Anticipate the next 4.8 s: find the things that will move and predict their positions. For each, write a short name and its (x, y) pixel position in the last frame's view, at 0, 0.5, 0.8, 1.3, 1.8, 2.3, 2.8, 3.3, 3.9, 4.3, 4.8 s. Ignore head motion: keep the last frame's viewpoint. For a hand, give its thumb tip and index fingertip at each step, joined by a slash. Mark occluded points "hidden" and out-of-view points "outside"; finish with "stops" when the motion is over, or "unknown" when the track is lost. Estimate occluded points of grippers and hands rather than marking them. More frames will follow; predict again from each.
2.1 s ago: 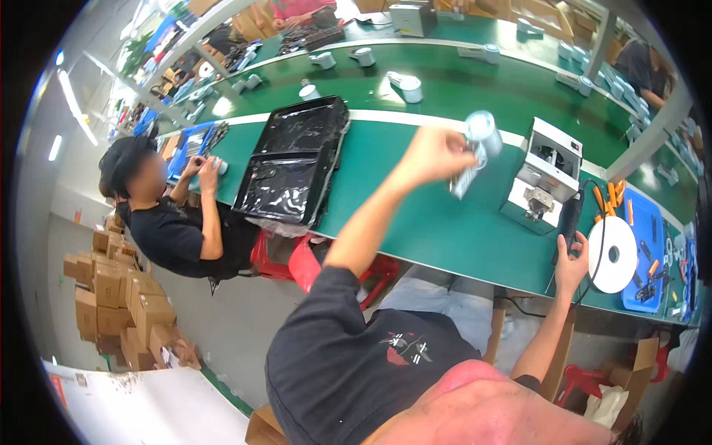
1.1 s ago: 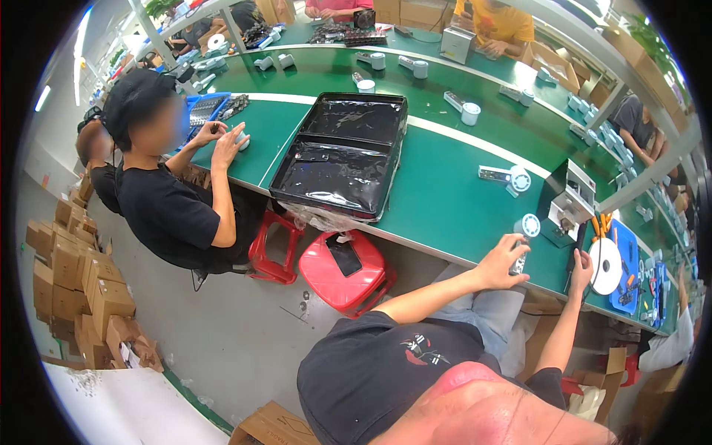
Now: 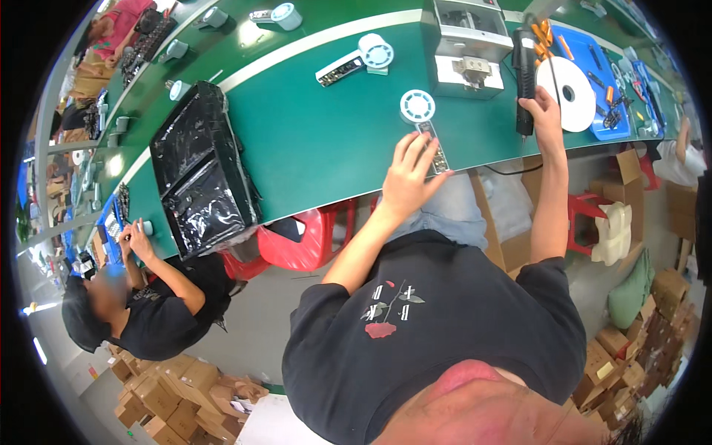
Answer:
black corded electric screwdriver: (525, 80) (614, 150) (613, 116) (546, 82) (533, 96) (527, 95) (521, 91) (526, 88) (534, 37) (520, 66) (482, 56)
left hand: (447, 173)/(436, 141) (447, 160)/(432, 130) (446, 157)/(435, 127) (452, 165)/(442, 131) (455, 165)/(446, 136) (455, 164)/(450, 137) (455, 165)/(450, 136) (447, 166)/(443, 136) stops
right hand: (521, 97)/(519, 87) (625, 138)/(644, 102) (662, 138)/(631, 70) (607, 82)/(564, 25) (570, 97)/(557, 50) (560, 95)/(546, 51) (558, 94)/(543, 50) (573, 95)/(541, 36) (557, 6)/outside (551, 44)/(531, 25) (488, 30)/(481, 19)

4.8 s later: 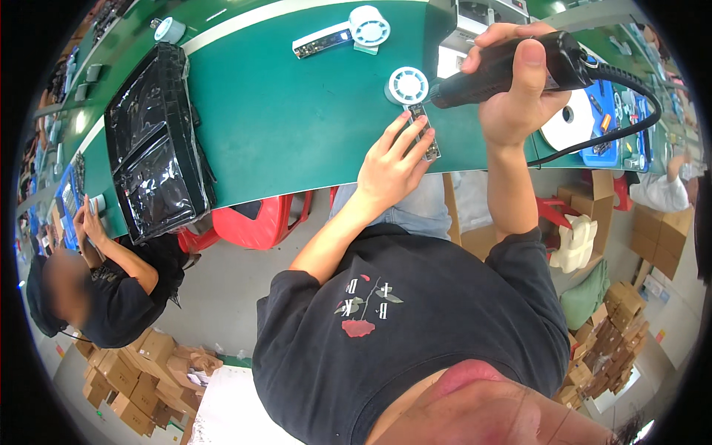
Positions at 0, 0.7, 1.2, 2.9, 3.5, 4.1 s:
black corded electric screwdriver: (510, 71) (505, 72) (512, 82) (528, 150) (522, 160) (560, 62)
right hand: (530, 47)/(520, 29) (514, 71)/(502, 25) (518, 103)/(501, 42) (549, 145)/(555, 111) (530, 175)/(534, 118) (598, 37)/(567, 34)

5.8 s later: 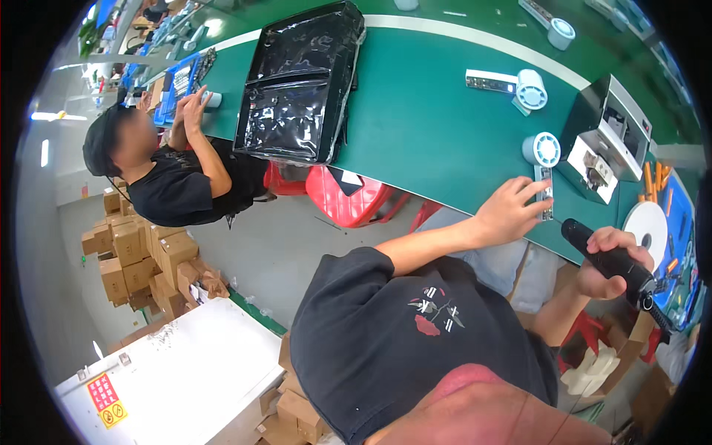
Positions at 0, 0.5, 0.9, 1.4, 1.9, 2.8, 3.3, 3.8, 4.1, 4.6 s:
light blue handheld fan with open handle: (542, 168) (548, 164) (549, 168) (549, 166) (547, 166) (545, 164) (546, 167) (554, 160) (567, 16) outside
black corded electric screwdriver: (610, 258) (626, 244) (665, 195) (636, 178) (613, 159) (615, 162) (634, 237) (580, 250) stops
left hand: (533, 222)/(549, 204) (532, 214)/(546, 197) (531, 214)/(546, 197) (533, 216)/(548, 198) (533, 217)/(549, 199) (533, 217)/(547, 201) (538, 221)/(550, 195) (542, 196)/(543, 174) (532, 28)/(541, 19) outside
right hand: (619, 291)/(635, 243) (640, 264)/(649, 217) unknown

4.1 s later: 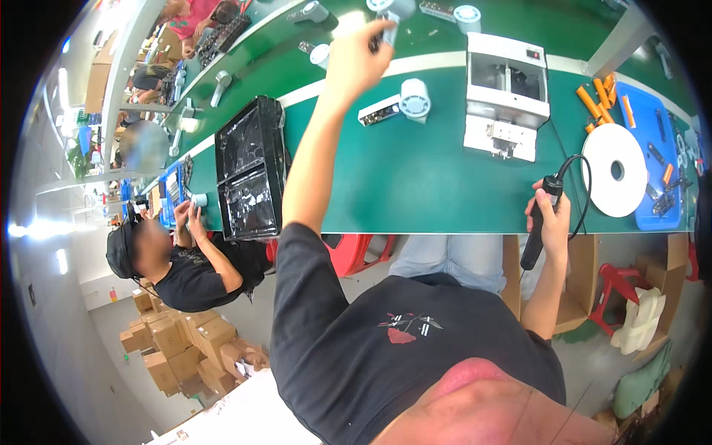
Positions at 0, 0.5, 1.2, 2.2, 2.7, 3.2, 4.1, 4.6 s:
light blue handheld fan with open handle: (387, 20) (384, 3) (368, 18) stops
light blue handheld fan with open handle: (457, 17) (457, 17) outside (455, 200) stops
left hand: (384, 48)/(390, 31) (391, 14)/(393, 12) (469, 10)/(457, 1) (434, 277)/(438, 271) (427, 273)/(436, 264) (424, 272)/(438, 261) (456, 279)/(465, 269) (430, 276)/(445, 265)
right hand: (536, 187)/(533, 187) (547, 189)/(542, 185) (564, 192)/(556, 185) (561, 170)/(552, 169) (561, 172)/(552, 172) (559, 176)/(551, 174) stops

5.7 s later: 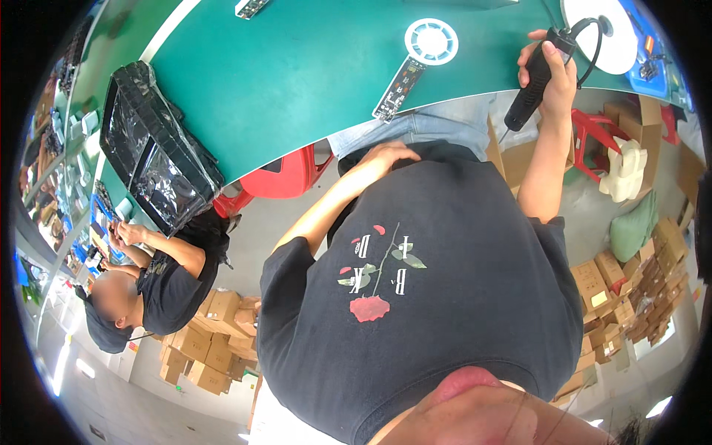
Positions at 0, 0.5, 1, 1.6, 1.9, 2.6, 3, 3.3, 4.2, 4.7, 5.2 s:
black corded electric screwdriver: (537, 80) (537, 77) (532, 75) (531, 72) (533, 75) (529, 73) (530, 74) (608, 83) (583, 23) (560, 22) (550, 24)
light blue handheld fan with open handle: (417, 62) (417, 62) (417, 62) (417, 62) (417, 62) (421, 37) (425, 41) (432, 41) (434, 44) stops
left hand: (409, 175)/(416, 159) (411, 159)/(410, 149) (387, 168)/(397, 150) (411, 150)/(410, 145) (446, 140)/(447, 123) (445, 61)/(434, 47) (454, 102)/(449, 63) (453, 104)/(452, 67) (460, 106)/(457, 72) stops
right hand: (547, 42)/(529, 33) (545, 39)/(528, 31) (537, 35)/(525, 29) (531, 32)/(518, 28) (537, 36)/(523, 29) (528, 32)/(519, 33) (530, 32)/(517, 28) (641, 57)/(619, 27) unknown

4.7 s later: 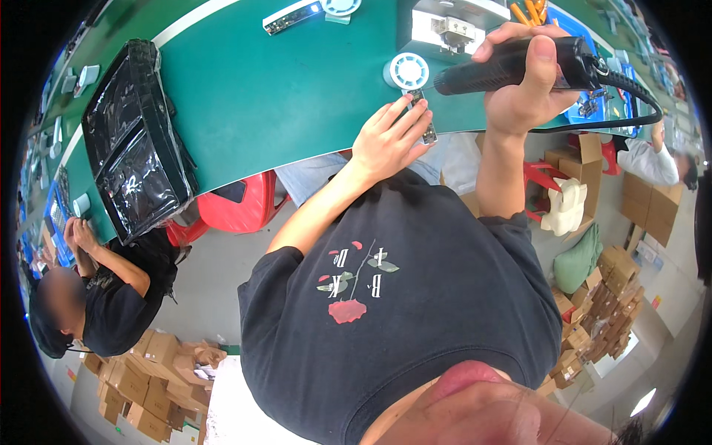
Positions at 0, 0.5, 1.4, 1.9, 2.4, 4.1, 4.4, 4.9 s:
black corded electric screwdriver: (514, 67) (508, 68) (548, 20) (517, 54) (500, 57) (503, 97) (499, 97) (494, 109)
light blue handheld fan with open handle: (414, 89) (414, 90) (406, 81) (408, 80) (408, 80) (381, 59) stops
left hand: (427, 143)/(427, 115) (428, 142)/(428, 115) (424, 135)/(426, 105) (425, 135)/(427, 105) (425, 137)/(427, 107) (411, 105)/(412, 83) stops
right hand: (540, 42)/(534, 27) (532, 46)/(526, 29) outside (554, 25)/(525, 22) (515, 31)/(509, 22) (518, 69)/(531, 54) (516, 74)/(526, 56) (501, 109)/(519, 69)

